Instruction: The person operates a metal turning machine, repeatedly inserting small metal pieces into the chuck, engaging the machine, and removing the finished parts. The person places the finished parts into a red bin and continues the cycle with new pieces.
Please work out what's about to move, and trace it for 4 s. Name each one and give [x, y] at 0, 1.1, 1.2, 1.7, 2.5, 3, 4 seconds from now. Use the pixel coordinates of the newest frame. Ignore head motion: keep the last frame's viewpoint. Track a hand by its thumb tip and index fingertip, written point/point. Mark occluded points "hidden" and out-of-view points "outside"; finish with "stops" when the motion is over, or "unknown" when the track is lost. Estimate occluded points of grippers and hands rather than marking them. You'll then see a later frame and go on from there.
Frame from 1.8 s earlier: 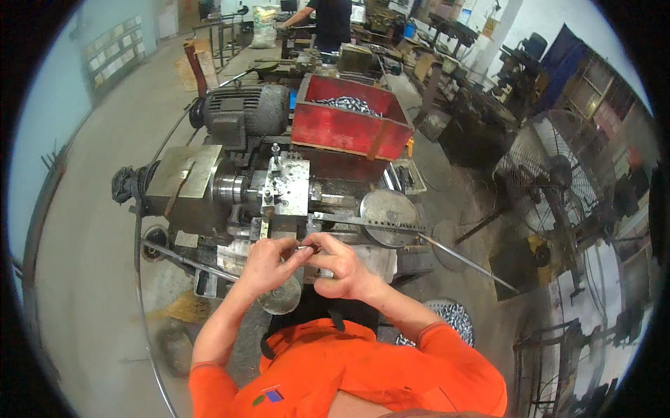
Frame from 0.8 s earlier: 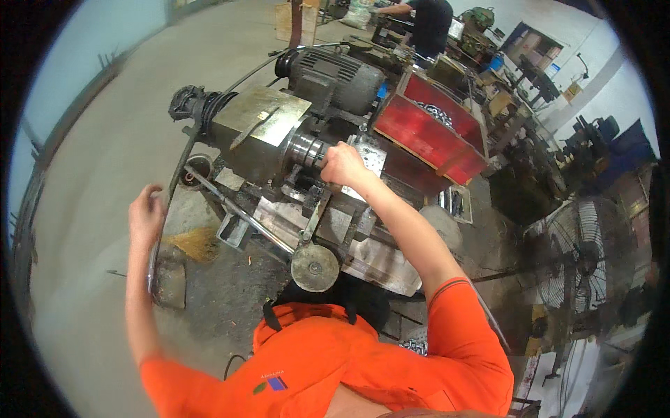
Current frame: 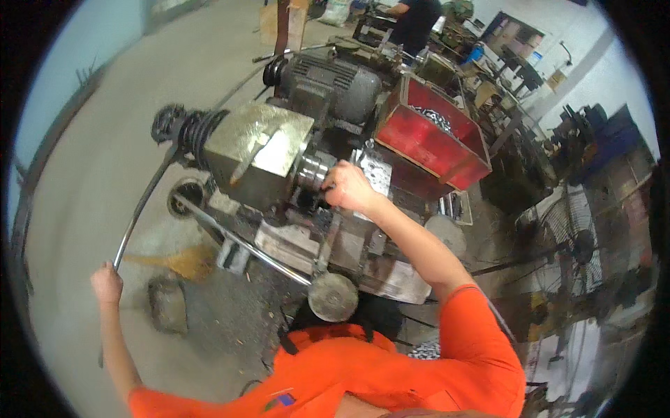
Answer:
long curved steel clamping lever: [128, 234] [130, 251] stops
long steel feed lever on large disc: [500, 319] [484, 301] [479, 306] [433, 331] [490, 298] stops
steel tool holder block: [375, 176] [375, 176] [375, 176] [371, 187] [365, 186] stops
small metal piece: [328, 180] [317, 176] [317, 176] [317, 176] [317, 176] [317, 176] [307, 174]
left hand: [115, 278]/[113, 272] [205, 241]/[198, 237] [191, 217]/[188, 220] [205, 210]/[205, 213] [210, 210]/[211, 215] [230, 252]/[217, 254] [129, 261]/[119, 260]
right hand: [332, 197]/[327, 188] [477, 311]/[486, 299] [474, 316]/[480, 312] [422, 350]/[420, 344] [482, 297]/[496, 285] [423, 323]/[429, 310] [322, 191]/[325, 183]

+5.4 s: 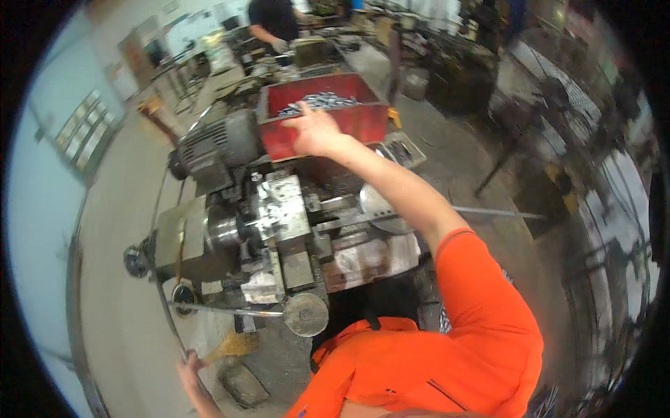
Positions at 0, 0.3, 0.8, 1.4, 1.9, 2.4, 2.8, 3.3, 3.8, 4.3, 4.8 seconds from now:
long curved steel clamping lever: [176, 336] [166, 327] hidden hidden [162, 316] [161, 321] [164, 326] [167, 330] [192, 371] stops
small metal piece: hidden hidden hidden hidden hidden hidden hidden hidden [387, 258] [323, 264] [276, 252]
left hand: [193, 354]/[192, 353] [182, 340]/[185, 344] [222, 263]/[219, 269] [223, 259]/[219, 265] [174, 325]/[176, 328] [169, 333]/[171, 332] [166, 339]/[167, 339] [181, 340]/[176, 339] [313, 276]/[305, 274] [314, 272]/[316, 281] [234, 277]/[242, 283]
right hand: [300, 148]/[285, 129] [374, 237]/[363, 217] [595, 322]/[607, 320] [607, 330]/[618, 327] [588, 298]/[594, 289] [494, 289]/[496, 292] [474, 281]/[478, 277] [472, 273]/[478, 269] [402, 294]/[387, 267] [335, 300]/[315, 289] [285, 267]/[271, 260]

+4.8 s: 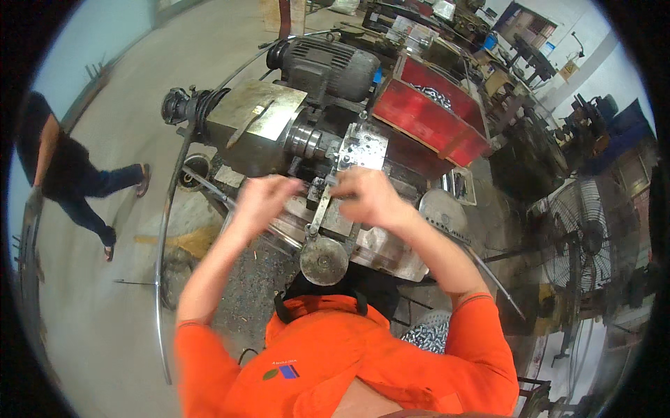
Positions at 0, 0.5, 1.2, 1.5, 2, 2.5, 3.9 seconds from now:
long curved steel clamping lever: [161, 242] [160, 243] [126, 208] [134, 190] [136, 218] stops
long steel feed lever on large disc: [496, 282] [496, 282] [496, 282] [496, 282] [498, 286] [473, 311] [491, 286]
steel cross-slide lever on small disc: [226, 201] [226, 201] [226, 201] [226, 201] [237, 209] [245, 206] [237, 210]
small metal piece: [333, 188] [321, 146] [335, 151] [331, 150] [319, 150] stops
left hand: [291, 183]/[289, 194] [162, 270]/[151, 264] [109, 241]/[109, 239] [134, 218]/[131, 208] [218, 226]/[216, 220] [204, 180]/[205, 188] [201, 193]/[203, 196]
right hand: [346, 207]/[335, 193] [326, 161]/[320, 154] [332, 163]/[328, 158] [338, 174]/[331, 156] [474, 263]/[478, 248] [473, 317]/[478, 314] [484, 286]/[496, 276]

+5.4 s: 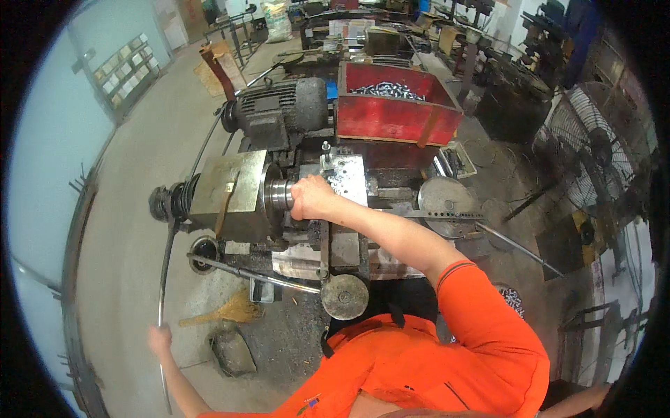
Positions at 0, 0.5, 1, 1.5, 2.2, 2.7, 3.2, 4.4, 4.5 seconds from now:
long curved steel clamping lever: [161, 308] [170, 310] [189, 317] [173, 296] [178, 297] [199, 331] stops
small metal piece: [296, 195] [281, 198] hidden hidden hidden hidden hidden hidden hidden
small metal piece: hidden hidden hidden hidden hidden [473, 260] [365, 253] [306, 188] [303, 188]
left hand: [165, 325]/[162, 333] [178, 332]/[173, 338] [207, 336]/[202, 336] [185, 305]/[188, 301] [185, 309]/[188, 310] [240, 295]/[227, 281] [365, 256]/[354, 264] [185, 302]/[177, 290] [185, 334]/[176, 322]
right hand: [300, 212]/[301, 202] [293, 211]/[291, 203] [339, 163]/[340, 155] [469, 251]/[467, 234] [481, 301]/[487, 296] [473, 275]/[469, 265] [380, 281]/[364, 267] [314, 203]/[307, 198] [311, 203]/[303, 199]

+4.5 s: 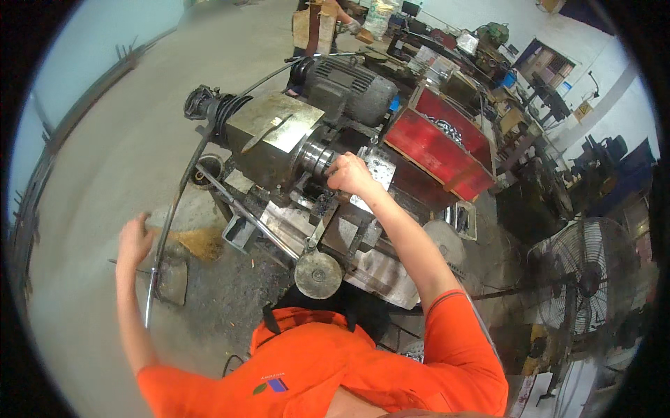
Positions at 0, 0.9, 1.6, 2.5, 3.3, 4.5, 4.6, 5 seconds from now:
long curved steel clamping lever: [164, 232] [139, 185] [141, 207] [141, 207] [141, 207] [141, 207] [141, 207] [142, 190]
long steel feed lever on large disc: [489, 332] hidden [486, 330] [413, 344] [483, 317] hidden hidden [481, 317]
left hand: [150, 228]/[149, 212] [115, 216]/[114, 210] [221, 229]/[221, 221] [216, 182]/[214, 182] [212, 201]/[210, 202] [139, 203]/[136, 195] [128, 212]/[123, 207] [129, 214]/[123, 216]
right hand: [335, 180]/[329, 173] [339, 182]/[333, 176] [468, 303]/[473, 291] [405, 356]/[405, 351] [456, 314]/[478, 302] [351, 161]/[348, 135] [356, 156]/[355, 130] [338, 175]/[336, 169]

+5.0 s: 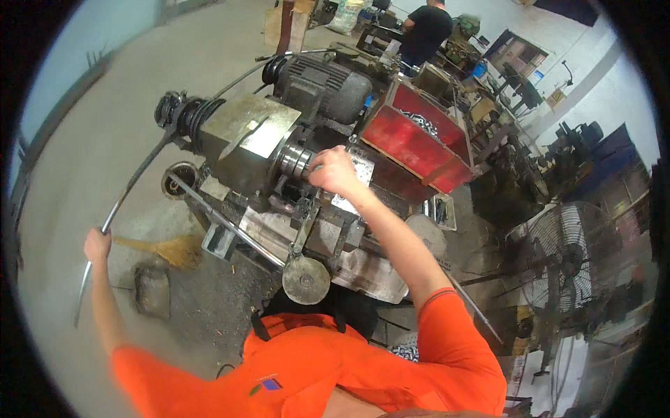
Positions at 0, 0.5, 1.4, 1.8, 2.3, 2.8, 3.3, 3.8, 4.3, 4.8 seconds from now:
long curved steel clamping lever: [118, 204] [132, 229] [150, 224] [149, 193] [125, 191] [144, 210] [141, 218] [155, 242] stops
small metal piece: hidden hidden hidden hidden hidden hidden hidden [407, 310] [358, 259] [337, 248]
left hand: [108, 229]/[101, 232] [126, 248]/[120, 253] [153, 236]/[149, 229] [142, 208]/[142, 216] [127, 197]/[132, 201] [148, 215]/[143, 216] [147, 225]/[137, 207] [249, 230]/[245, 210] [352, 259]/[340, 259] [337, 248]/[328, 252]
right hand: [320, 177]/[317, 171] [311, 179]/[309, 175] [418, 140]/[421, 118] [462, 284]/[465, 270] [413, 356]/[415, 355] [416, 345]/[418, 347] [406, 340]/[412, 340] [405, 320]/[405, 311] [355, 286]/[352, 269] [350, 274]/[341, 259]

